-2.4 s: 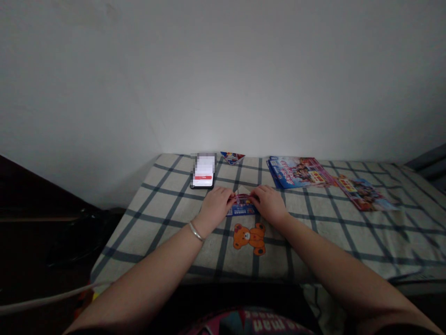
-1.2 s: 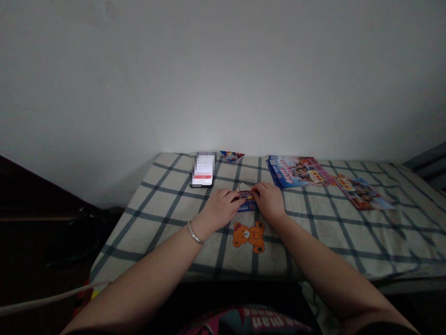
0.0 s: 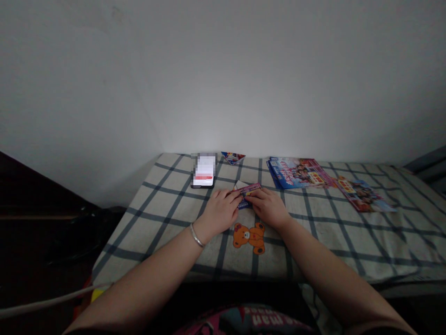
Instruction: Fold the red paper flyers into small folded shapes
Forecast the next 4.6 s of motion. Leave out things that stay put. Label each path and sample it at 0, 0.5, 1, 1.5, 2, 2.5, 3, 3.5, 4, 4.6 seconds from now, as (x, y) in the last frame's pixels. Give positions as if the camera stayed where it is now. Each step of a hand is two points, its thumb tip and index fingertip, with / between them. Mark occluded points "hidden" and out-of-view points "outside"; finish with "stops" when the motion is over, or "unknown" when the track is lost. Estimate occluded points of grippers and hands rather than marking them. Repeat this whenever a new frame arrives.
left hand: (238, 208)/(244, 198) (238, 208)/(244, 198) (238, 208)/(244, 197) (239, 208)/(245, 198) (242, 209)/(246, 196) (236, 207)/(236, 199) (232, 206)/(232, 203) (234, 210)/(236, 198) (233, 205)/(232, 201) (230, 201)/(229, 197)
right hand: (252, 203)/(244, 199) (254, 203)/(245, 197) (263, 199)/(254, 194) (269, 195)/(264, 191) (254, 199)/(247, 194) (255, 199)/(248, 194) (251, 203)/(243, 197) (245, 209)/(237, 198) (262, 195)/(258, 194) (261, 193)/(258, 190)

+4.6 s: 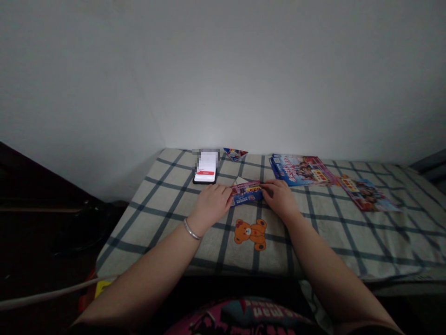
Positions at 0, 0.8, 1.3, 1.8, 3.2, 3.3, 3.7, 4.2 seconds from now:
left hand: (231, 198)/(231, 194) (236, 201)/(240, 198) (236, 200)/(237, 184) (234, 198)/(234, 179) (233, 200)/(238, 196) (235, 202)/(241, 196) (239, 207)/(245, 204) (243, 213)/(249, 204)
right hand: (262, 190)/(260, 187) (253, 195)/(254, 192) (257, 194)/(256, 194) (256, 195)/(258, 193) (257, 201)/(255, 201) (257, 201)/(254, 201) (256, 200)/(254, 201) (253, 198)/(255, 198)

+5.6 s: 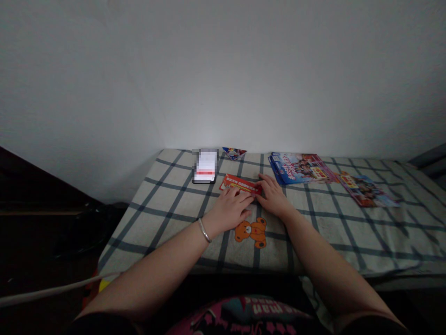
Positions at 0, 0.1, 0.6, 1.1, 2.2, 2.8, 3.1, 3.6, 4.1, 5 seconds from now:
left hand: (250, 212)/(254, 198) (250, 212)/(254, 198) (250, 210)/(253, 200) (246, 208)/(250, 201) (248, 211)/(251, 194) (246, 217)/(252, 207) (237, 205)/(243, 200) (241, 207)/(244, 202) (242, 210)/(245, 198) (238, 209)/(245, 204)

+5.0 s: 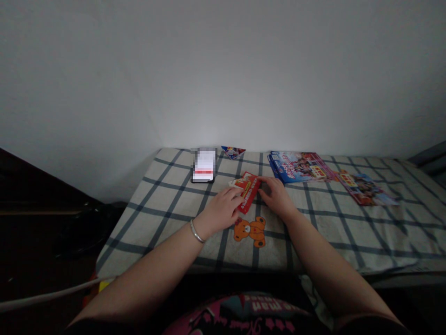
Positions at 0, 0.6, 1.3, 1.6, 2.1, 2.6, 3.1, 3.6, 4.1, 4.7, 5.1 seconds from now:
left hand: (237, 209)/(245, 203) (238, 207)/(240, 196) (239, 205)/(242, 194) (241, 209)/(241, 193) (236, 201)/(237, 198) (234, 195)/(232, 194) (234, 193)/(232, 193) (234, 193)/(235, 187) (240, 202)/(250, 199) (243, 204)/(250, 199) (237, 202)/(239, 201)
right hand: (260, 191)/(255, 180) (262, 192)/(255, 184) (256, 198)/(252, 199) (257, 200)/(253, 200) (254, 201)/(250, 198) (252, 195)/(251, 193) (252, 191)/(252, 192) (254, 190)/(255, 191) (258, 189)/(259, 191) stops

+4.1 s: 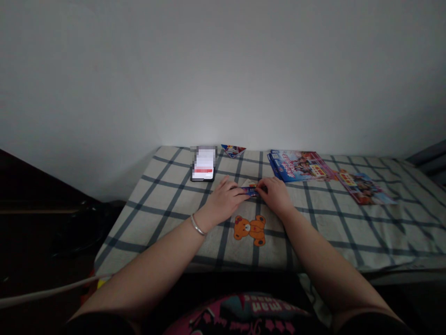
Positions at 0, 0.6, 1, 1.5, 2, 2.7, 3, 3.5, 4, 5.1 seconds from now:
left hand: (240, 201)/(250, 198) (243, 203)/(250, 198) (237, 201)/(239, 200) (231, 202)/(231, 202) (240, 209)/(248, 199) (240, 206)/(244, 197) (238, 205)/(245, 197) (238, 203)/(244, 198) (239, 201)/(241, 201) (236, 202)/(238, 199)
right hand: (258, 188)/(259, 190) (257, 189)/(258, 189) (257, 189)/(259, 189) (257, 189)/(259, 189) (252, 188)/(252, 188) (252, 194)/(247, 193) (252, 196)/(244, 195) (261, 195)/(251, 192) (268, 189)/(261, 187) (256, 192)/(248, 186)

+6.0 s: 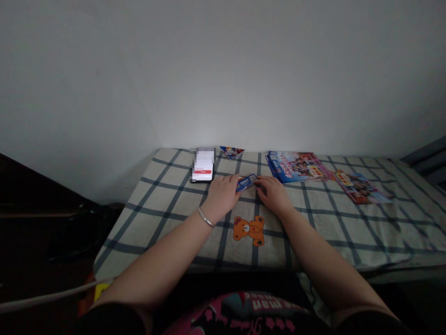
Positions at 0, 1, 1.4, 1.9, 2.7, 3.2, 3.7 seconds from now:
left hand: (239, 192)/(239, 179) (234, 188)/(241, 179) (234, 191)/(237, 192) (239, 203)/(244, 197) (241, 203)/(245, 200) (245, 205)/(251, 198) (248, 205)/(252, 195)
right hand: (258, 188)/(254, 183) (256, 191)/(251, 180) (258, 194)/(252, 187) (255, 195)/(252, 195) (252, 191)/(254, 192) (255, 188)/(256, 182) (256, 191)/(258, 172)

